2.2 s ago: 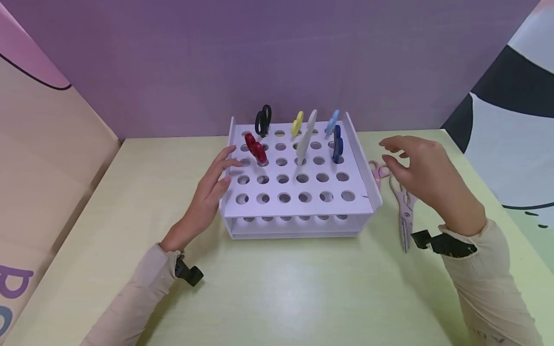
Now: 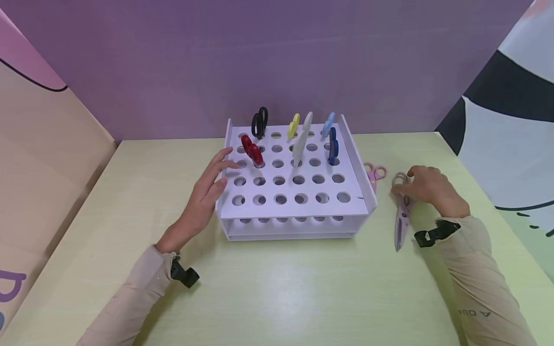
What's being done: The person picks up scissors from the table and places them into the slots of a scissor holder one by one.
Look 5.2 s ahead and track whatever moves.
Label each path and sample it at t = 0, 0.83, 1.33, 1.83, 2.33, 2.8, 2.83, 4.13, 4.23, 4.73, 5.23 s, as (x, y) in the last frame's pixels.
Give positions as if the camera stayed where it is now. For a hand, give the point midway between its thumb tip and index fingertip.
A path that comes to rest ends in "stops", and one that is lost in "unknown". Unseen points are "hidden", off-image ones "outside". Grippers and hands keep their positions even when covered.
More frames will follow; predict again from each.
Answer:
large pale pink scissors: (403, 209) (412, 203) (405, 192) (408, 187) (406, 183) (406, 179) (406, 179) (414, 159) (415, 157) (425, 147) (436, 141)
right hand: (408, 182) (412, 174) (420, 162) (422, 153) (424, 151) (424, 148) (424, 148) (435, 129) (438, 126) (451, 117) (478, 106)

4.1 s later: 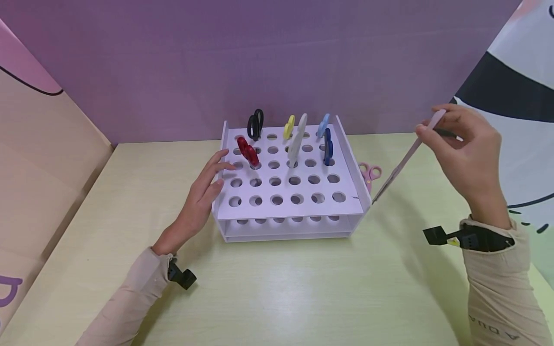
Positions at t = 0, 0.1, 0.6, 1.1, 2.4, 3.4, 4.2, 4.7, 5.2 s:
large pale pink scissors: (407, 159) (408, 157) (416, 147) (426, 141) (350, 171) stops
right hand: (427, 130) (429, 126) (441, 118) (466, 107) (356, 163) (368, 158) (379, 147) (367, 168) (371, 182)

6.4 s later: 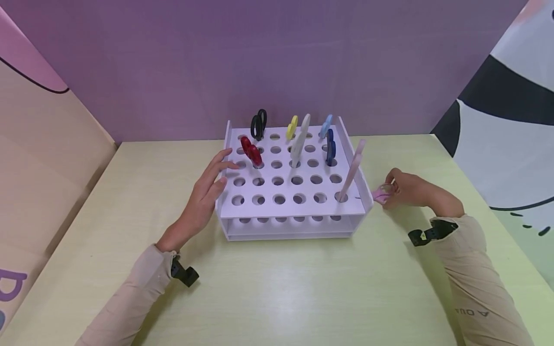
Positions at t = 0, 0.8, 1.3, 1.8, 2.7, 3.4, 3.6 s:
small pink scissors: (380, 195) (381, 175) (386, 165) (395, 154) (438, 121) (411, 116) (397, 114)
right hand: (390, 194) (391, 177) (396, 163) (408, 152) (455, 120) unknown

